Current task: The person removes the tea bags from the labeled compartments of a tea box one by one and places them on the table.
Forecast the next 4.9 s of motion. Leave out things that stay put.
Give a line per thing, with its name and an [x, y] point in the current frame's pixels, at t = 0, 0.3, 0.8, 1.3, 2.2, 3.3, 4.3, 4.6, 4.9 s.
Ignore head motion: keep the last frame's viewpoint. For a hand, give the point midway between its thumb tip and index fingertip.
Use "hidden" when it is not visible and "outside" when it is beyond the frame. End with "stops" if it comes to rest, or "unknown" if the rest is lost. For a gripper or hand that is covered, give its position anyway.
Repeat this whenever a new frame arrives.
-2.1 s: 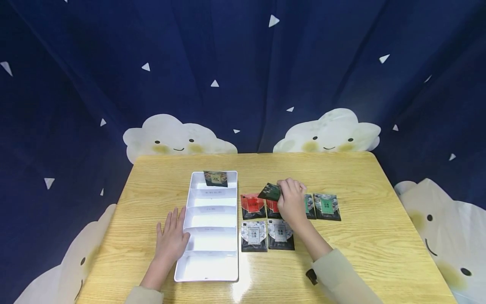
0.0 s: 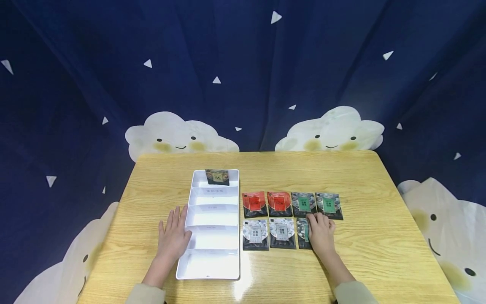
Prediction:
right hand: [310, 219] [308, 218] [309, 218] [309, 218] [273, 182] [223, 172] [220, 176] [220, 173] [233, 167]

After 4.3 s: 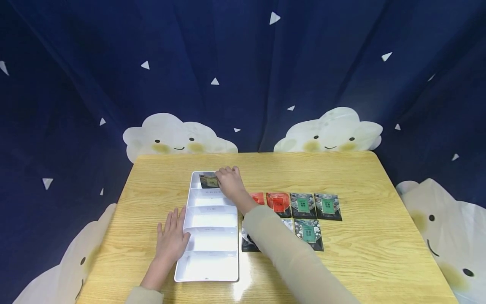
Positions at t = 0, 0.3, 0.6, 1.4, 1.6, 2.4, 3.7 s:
yellow and black tea bag: [211, 181] [210, 179] [222, 176] [302, 194] [320, 203] [337, 235] [333, 236]
right hand: [219, 177] [219, 174] [231, 169] [315, 185] [333, 195] [345, 221] [345, 221]

